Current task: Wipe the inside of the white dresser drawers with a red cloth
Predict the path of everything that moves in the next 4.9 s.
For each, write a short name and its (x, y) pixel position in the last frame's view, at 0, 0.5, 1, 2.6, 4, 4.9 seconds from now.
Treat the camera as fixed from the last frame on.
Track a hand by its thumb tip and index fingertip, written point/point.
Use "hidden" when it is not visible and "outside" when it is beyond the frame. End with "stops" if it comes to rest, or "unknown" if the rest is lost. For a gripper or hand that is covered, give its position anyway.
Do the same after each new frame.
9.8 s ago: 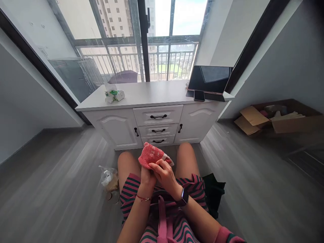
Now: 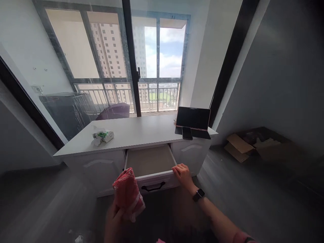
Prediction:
red cloth with white trim: hidden hidden (123, 183) (144, 192) (163, 182) (113, 206)
right hand: (173, 167)/(172, 170) (172, 171)/(172, 172) (173, 171)/(172, 172) (181, 166)/(178, 171) (181, 166)/(178, 171) (150, 198)/(148, 189)

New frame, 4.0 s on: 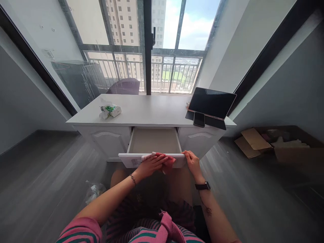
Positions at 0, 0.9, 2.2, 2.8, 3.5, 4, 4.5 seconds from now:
red cloth with white trim: (164, 162) (117, 173) (120, 187) (119, 200) (121, 196) (119, 198) (118, 202)
white drawer with black handle: (153, 160) (155, 161) (154, 134) stops
left hand: (157, 166)/(166, 163) (117, 174)/(114, 168) (120, 189)/(117, 182) (119, 202)/(119, 196) (121, 198)/(120, 189) (119, 200)/(119, 194) (118, 204)/(118, 197)
right hand: (186, 152)/(181, 155) (150, 173)/(149, 166) (151, 136)/(150, 136) (153, 169)/(150, 163) (172, 211)/(168, 208) (160, 190)/(158, 182) (161, 186)/(157, 183)

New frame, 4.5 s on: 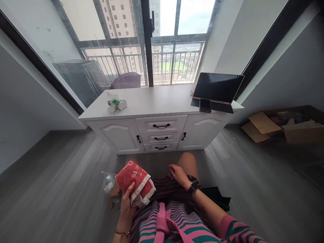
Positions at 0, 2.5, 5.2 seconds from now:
red cloth with white trim: (135, 182) (159, 179) (156, 149)
white drawer with black handle: (161, 138) (162, 152) hidden
left hand: (135, 184)/(135, 179) (155, 177)/(155, 176) (155, 150)/(158, 150)
right hand: (171, 169)/(168, 167) (164, 159)/(164, 157) unknown

